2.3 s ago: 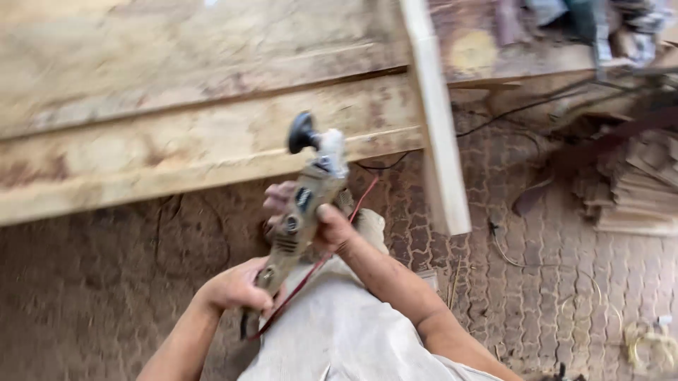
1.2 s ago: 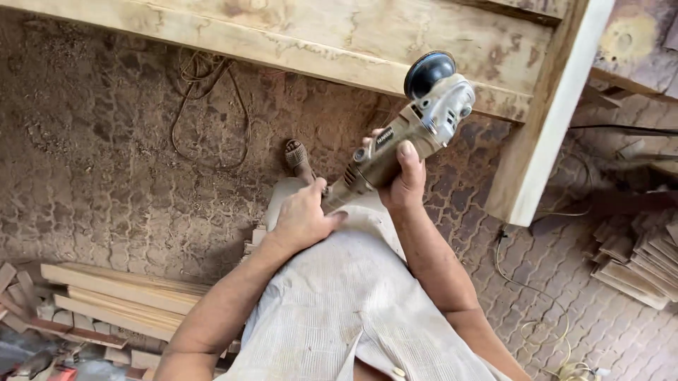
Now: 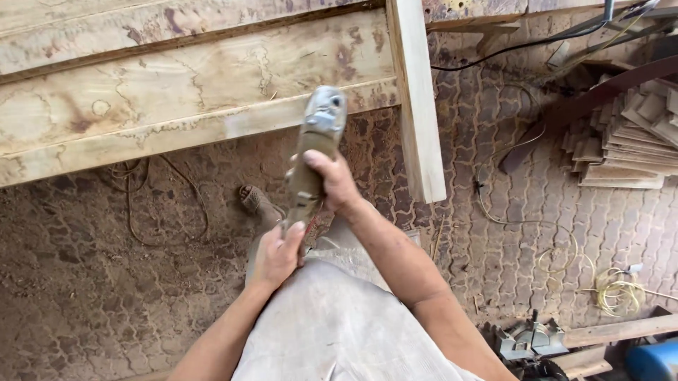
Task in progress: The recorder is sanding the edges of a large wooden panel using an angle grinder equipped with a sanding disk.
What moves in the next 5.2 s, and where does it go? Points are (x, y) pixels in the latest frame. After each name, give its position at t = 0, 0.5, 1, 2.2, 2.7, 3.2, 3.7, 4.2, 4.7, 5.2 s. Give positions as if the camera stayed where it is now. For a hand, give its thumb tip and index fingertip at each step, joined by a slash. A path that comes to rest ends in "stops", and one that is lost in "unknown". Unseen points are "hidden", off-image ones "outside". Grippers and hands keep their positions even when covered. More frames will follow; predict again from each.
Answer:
tan angle grinder with red cord: (311, 169) (320, 161) (328, 168) outside outside outside outside outside (377, 90) (399, 104)
left hand: (304, 225)/(304, 259) (323, 220)/(299, 209) (307, 185)/(306, 185) outside outside outside outside outside (374, 47)/(382, 58) (403, 61)/(403, 61)
right hand: (301, 152)/(305, 142) (306, 161)/(317, 147) (329, 152)/(326, 150) (361, 161)/(331, 150) (411, 75)/(407, 56) (413, 62)/(408, 46) (419, 103)/(415, 86) (454, 161)/(451, 143) (475, 209)/(466, 196) (478, 247)/(469, 234)

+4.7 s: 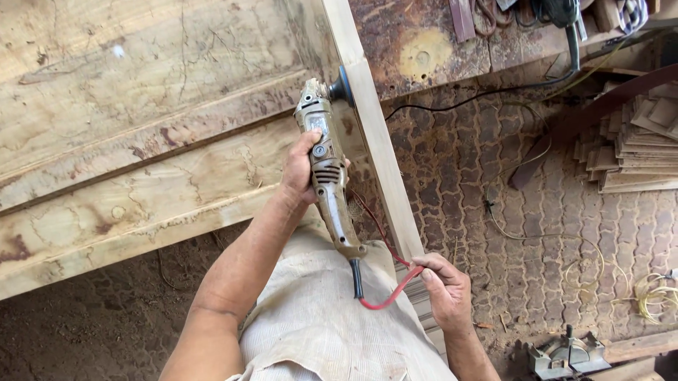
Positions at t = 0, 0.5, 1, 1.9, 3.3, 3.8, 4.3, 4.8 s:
tan angle grinder with red cord: (326, 167) (343, 183) (365, 167) (393, 181) (378, 210) (392, 179) (408, 249) (417, 291)
left hand: (316, 134)/(329, 137) (338, 150)/(345, 141) (356, 137)/(357, 136) (383, 148)/(380, 147) (370, 177)/(372, 178) (382, 146)/(382, 148) (396, 217)/(397, 218) (409, 260)/(406, 257)
right hand: (423, 273)/(414, 262) (425, 311)/(417, 298) (452, 299)/(443, 285) (480, 301)/(467, 291) (471, 343)/(455, 329) (480, 328)/(469, 312) (504, 375)/(491, 358) outside

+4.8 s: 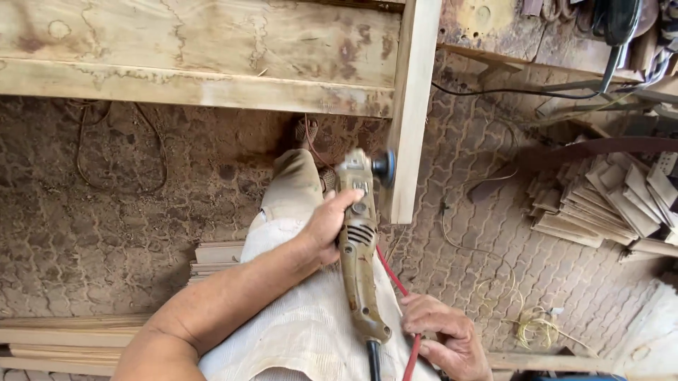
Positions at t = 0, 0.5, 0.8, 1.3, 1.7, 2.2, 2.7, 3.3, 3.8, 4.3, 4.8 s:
tan angle grinder with red cord: (359, 231) (364, 143) (363, 188) (383, 242) (400, 210) (403, 220) (387, 246) (391, 224) (330, 156) (316, 180) (373, 163)
left hand: (360, 195)/(357, 196) (368, 102)/(366, 106) (365, 151)/(362, 154) (384, 213)/(381, 213) (396, 180)/(393, 183) (403, 186)/(398, 184) (387, 216)/(391, 220) (398, 194)/(394, 195) (355, 160)/(326, 132) (292, 214)/(277, 202) (339, 219)/(327, 234)
right hand: (416, 346)/(404, 333) (415, 313)/(412, 297) (423, 335)/(416, 318) (450, 362)/(442, 352) (468, 347)/(463, 333) (459, 361)/(452, 349) (462, 359)/(455, 349) (455, 342)/(445, 332) (383, 250)/(369, 235) (322, 156)/(315, 151) (388, 143)/(378, 136)

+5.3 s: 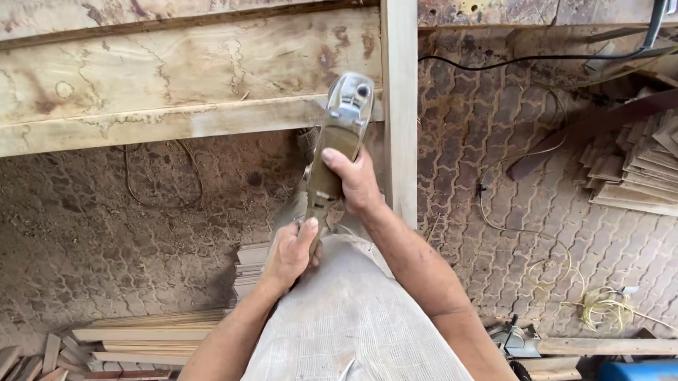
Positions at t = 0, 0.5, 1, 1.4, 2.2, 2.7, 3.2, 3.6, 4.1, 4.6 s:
tan angle grinder with red cord: (332, 164) (349, 168) (256, 188) (333, 173) (29, 217) (156, 178) (324, 152) (206, 164) outside (207, 148)
left hand: (317, 220)/(321, 260) (337, 224)/(335, 259) (261, 245)/(287, 274) (323, 232)/(323, 246) (40, 266)/(85, 285) (158, 230)/(172, 267) (303, 203)/(293, 227) (196, 219)/(207, 240) (29, 243)/(65, 272) (195, 195)/(207, 218)
right hand: (320, 153)/(330, 139) (344, 158)/(350, 147) (222, 197)/(241, 172) (335, 161)/(341, 150) outside/(30, 200) (111, 174)/(154, 155) (329, 131)/(335, 120) (214, 145)/(222, 138) outside (182, 133)/(195, 116)

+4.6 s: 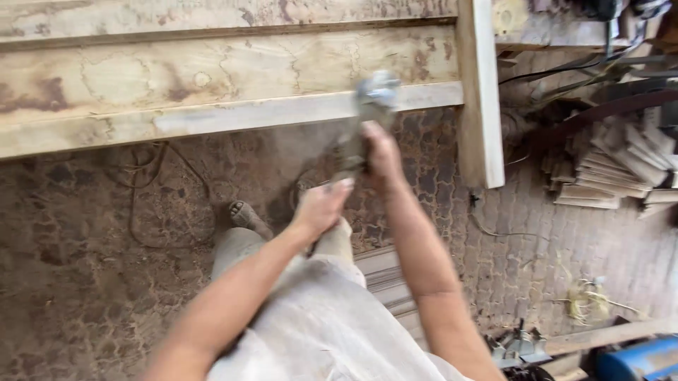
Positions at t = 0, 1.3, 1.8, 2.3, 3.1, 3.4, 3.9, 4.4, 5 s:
tan angle grinder with red cord: (361, 143) (43, 191) (151, 182) (169, 194) (74, 213) outside outside outside (100, 182)
left hand: (347, 184)/(343, 209) (68, 246)/(97, 274) (147, 239)/(168, 264) (178, 241)/(189, 284) (68, 273)/(110, 287) outside outside outside (63, 243)/(98, 254)
right hand: (353, 128)/(344, 121) outside/(27, 174) (113, 176)/(128, 162) (135, 179)/(155, 169) (62, 196)/(74, 201) outside outside outside (117, 164)/(131, 154)

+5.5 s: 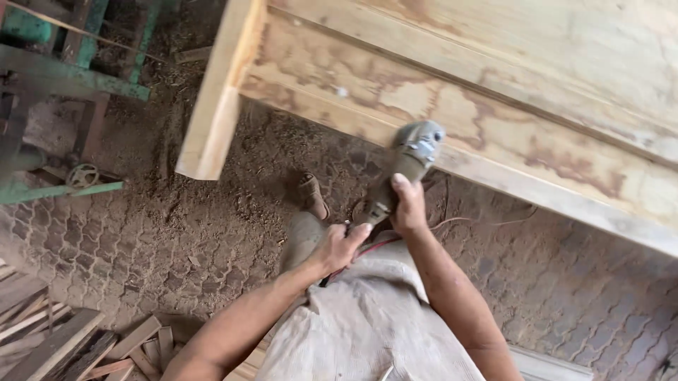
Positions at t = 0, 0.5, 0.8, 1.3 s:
tan angle grinder with red cord: (396, 185) (263, 131) (261, 125) (269, 132)
left hand: (371, 228)/(356, 261) (246, 179)/(249, 218) (243, 173)/(248, 217) (238, 187)/(250, 221)
right hand: (392, 174)/(390, 168) (261, 127)/(266, 123) (257, 119)/(263, 119) (262, 129)/(269, 129)

